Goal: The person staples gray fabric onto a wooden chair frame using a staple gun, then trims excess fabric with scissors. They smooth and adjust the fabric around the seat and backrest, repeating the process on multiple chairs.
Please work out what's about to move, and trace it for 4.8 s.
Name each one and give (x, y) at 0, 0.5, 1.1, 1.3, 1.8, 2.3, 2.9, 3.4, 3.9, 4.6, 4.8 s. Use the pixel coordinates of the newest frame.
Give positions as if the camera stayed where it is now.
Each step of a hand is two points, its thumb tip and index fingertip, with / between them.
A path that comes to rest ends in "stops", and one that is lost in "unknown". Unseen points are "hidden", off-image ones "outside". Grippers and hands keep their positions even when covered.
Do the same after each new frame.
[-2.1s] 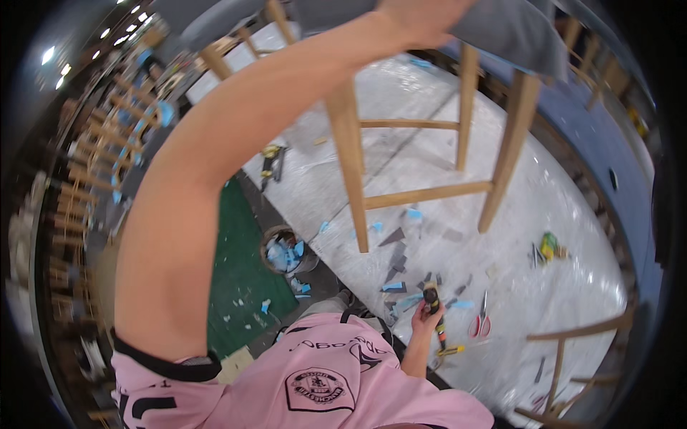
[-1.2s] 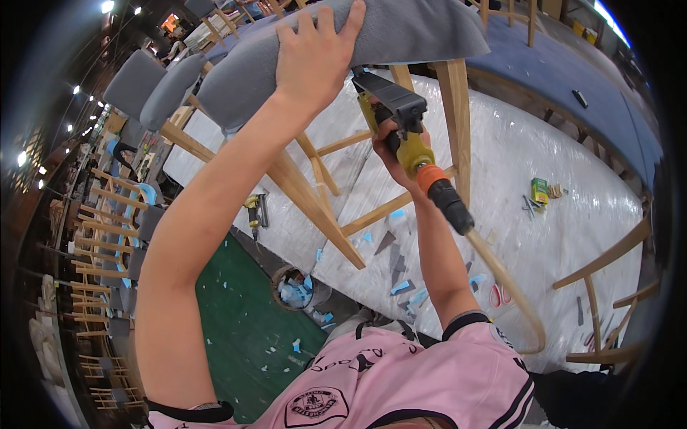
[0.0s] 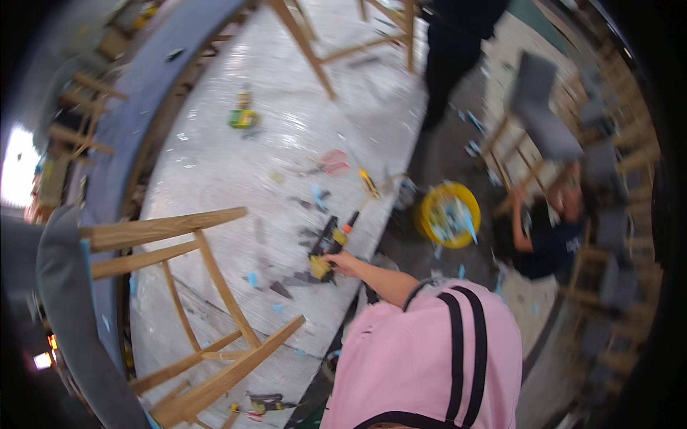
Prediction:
yellow and black pneumatic staple gun: (327, 249) (340, 256) stops
wooden chair with gray upholstery: (91, 311) (129, 253) (141, 301) (140, 304) (142, 323) (142, 354) (161, 375) (162, 360) (144, 366) (152, 336) (140, 342)
left hand: (106, 384)/(95, 372) (148, 352)/(124, 342) (210, 419)/(213, 414) (227, 399)/(234, 398) (205, 387)/(216, 371) (209, 371)/(216, 346) (226, 374)/(239, 362) (235, 372)/(223, 355) (245, 328)/(210, 289) (249, 328)/(257, 297) (243, 335)/(237, 317)
right hand: (321, 258)/(322, 254) (267, 309)/(261, 305) (244, 326)/(239, 322) (246, 323)/(240, 320) (261, 344)/(257, 333) (234, 386)/(241, 378) (226, 372)/(249, 366) (247, 355)/(267, 361) (198, 406)/(155, 405) (121, 365)/(89, 353) (131, 413)/(106, 404)

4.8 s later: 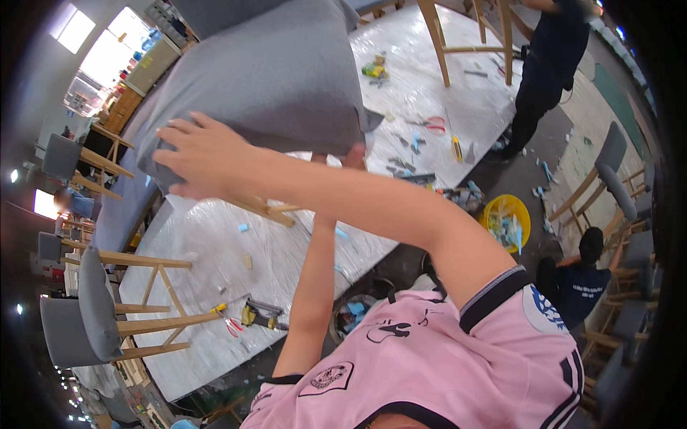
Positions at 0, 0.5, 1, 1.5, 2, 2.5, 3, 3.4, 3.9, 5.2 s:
wooden chair with gray upholstery: (268, 102) (269, 86) (281, 62) (217, 101) (198, 83) (242, 87) (261, 55) (314, 26) (284, 53) (296, 62)
left hand: (344, 166)/(341, 155) (205, 122)/(201, 117) (188, 94)/(181, 94) (151, 133)/(144, 135) (138, 155)/(129, 158) (156, 158)/(137, 153) (235, 43)/(233, 40) (393, 17)/outside (369, 51)/(370, 9) (390, 71)/(384, 34)
right hand: (175, 181)/(159, 148) (351, 132)/(351, 91) (317, 167)/(311, 121) (269, 148)/(237, 145) (256, 124)/(224, 111) (333, 112)/(325, 84) (339, 21)/(337, 24) (418, 104)/(416, 102) (411, 34)/(402, 44) (412, 44)/(401, 52)

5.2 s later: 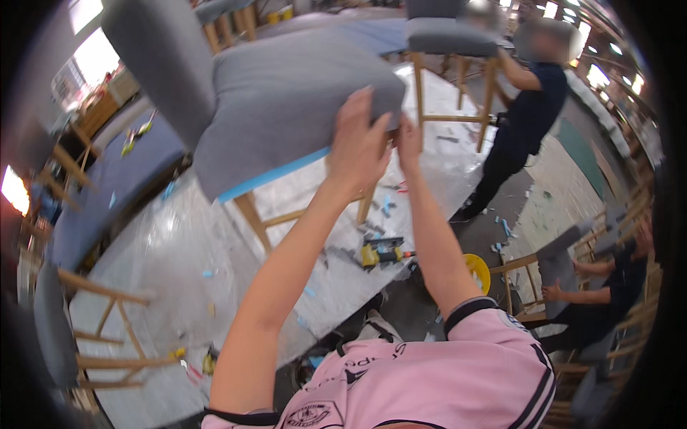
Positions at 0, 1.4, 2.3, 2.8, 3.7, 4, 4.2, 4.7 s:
wooden chair with gray upholstery: (290, 118) (291, 116) (284, 113) (280, 103) (288, 108) (288, 107) (287, 107) (296, 107)
left hand: (383, 144)/(386, 108) (232, 159)/(221, 157) (219, 168)/(206, 165) (217, 164)/(202, 158) (217, 162)/(194, 154) (219, 162)/(194, 154) (220, 162)/(195, 154) (222, 169)/(209, 163)
right hand: (400, 114)/(387, 120) (400, 107)/(387, 113) (384, 106)/(370, 108) (385, 104)/(373, 105) (387, 103)/(375, 105) (387, 103)/(376, 103) (387, 103)/(376, 104) (405, 101)/(400, 108)

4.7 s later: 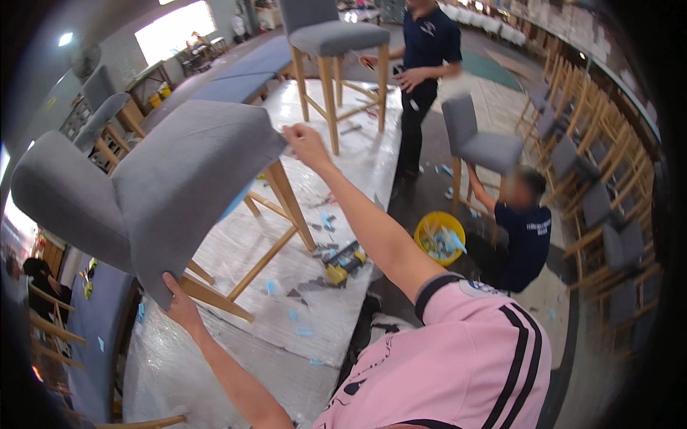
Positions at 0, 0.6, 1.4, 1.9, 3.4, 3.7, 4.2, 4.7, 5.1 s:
wooden chair with gray upholstery: (193, 188) (179, 199) (169, 211) (174, 210) (185, 197) (179, 208) (186, 199) (188, 195) (188, 188)
left hand: (164, 275)/(153, 274) (165, 281)/(163, 281) (172, 271)/(159, 269) (176, 256)/(149, 264) (157, 273)/(141, 276) (162, 272)/(146, 274) (158, 273)/(141, 276) (159, 272)/(142, 275) (157, 274)/(133, 280)
right hand: (282, 127)/(283, 135) (167, 182)/(180, 156) (178, 161)/(178, 150) (135, 224)/(131, 212) (150, 224)/(150, 213) (223, 127)/(227, 110) (168, 229)/(163, 193) (264, 138)/(272, 157) (266, 137)/(272, 159)

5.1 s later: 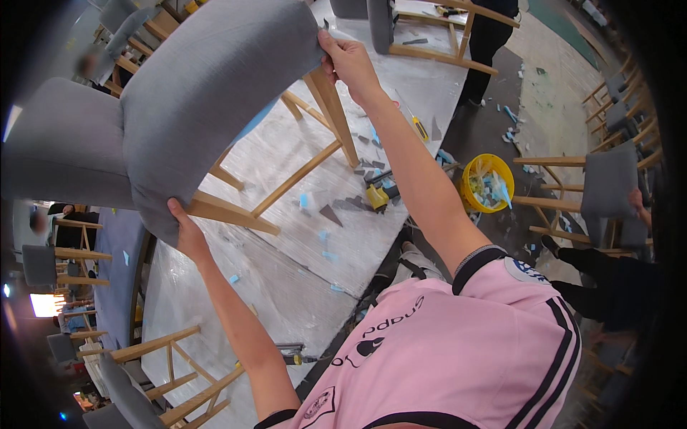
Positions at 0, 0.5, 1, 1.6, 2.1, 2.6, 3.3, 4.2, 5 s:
wooden chair with gray upholstery: (209, 97) (212, 98) (186, 118) (188, 126) (205, 106) (211, 100) (209, 111) (201, 115) (204, 110)
left hand: (172, 198)/(148, 204) (176, 200)/(161, 201) (180, 200)/(180, 199) (171, 206)/(161, 202) (162, 205)/(145, 204) (152, 224)/(138, 227) (171, 215)/(154, 216) (165, 208)/(150, 204) (166, 221)/(155, 220)
right hand: (319, 34)/(324, 61) (337, 26)/(342, 39) (140, 178)/(135, 125) (219, 118)/(205, 79) (307, 78)/(314, 72) (317, 58)/(310, 99) outside (248, 33)/(264, 3) outside

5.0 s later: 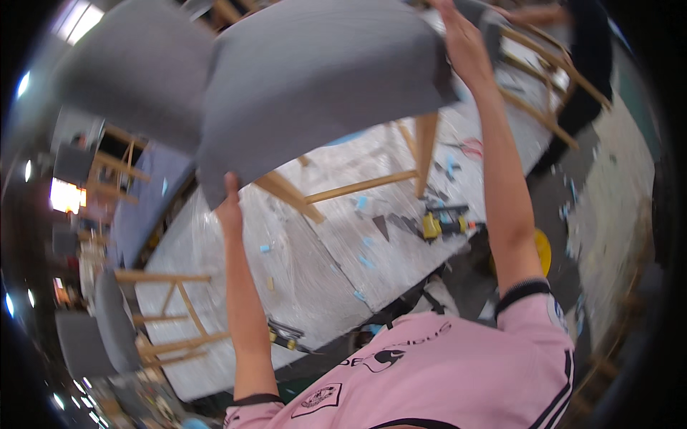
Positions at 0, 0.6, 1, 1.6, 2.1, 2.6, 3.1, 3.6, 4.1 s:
yellow and black pneumatic staple gun: (445, 223) (445, 223) (445, 223) (445, 223) (445, 223) (445, 223) (445, 223) (449, 222) (433, 207)
wooden chair with gray upholstery: (311, 86) (315, 91) (304, 89) (281, 78) (283, 60) (287, 32) (283, 25) (275, 32) (272, 47)
left hand: (229, 175)/(216, 168) (235, 169)/(223, 152) (242, 165)/(227, 154) (232, 142)/(230, 134) (262, 85)/(233, 22) (255, 67)/(258, 4) (252, 54)/(250, 4) (264, 53)/(262, 4) (270, 53)/(265, 4)
right hand: (434, 4)/(421, 7) (228, 172)/(231, 149) (322, 126)/(328, 133) (337, 77)/(323, 98) (261, 109)/(257, 109) (245, 79)/(241, 85) (425, 236)/(421, 241) (444, 219)/(443, 232) (432, 214)/(429, 188)

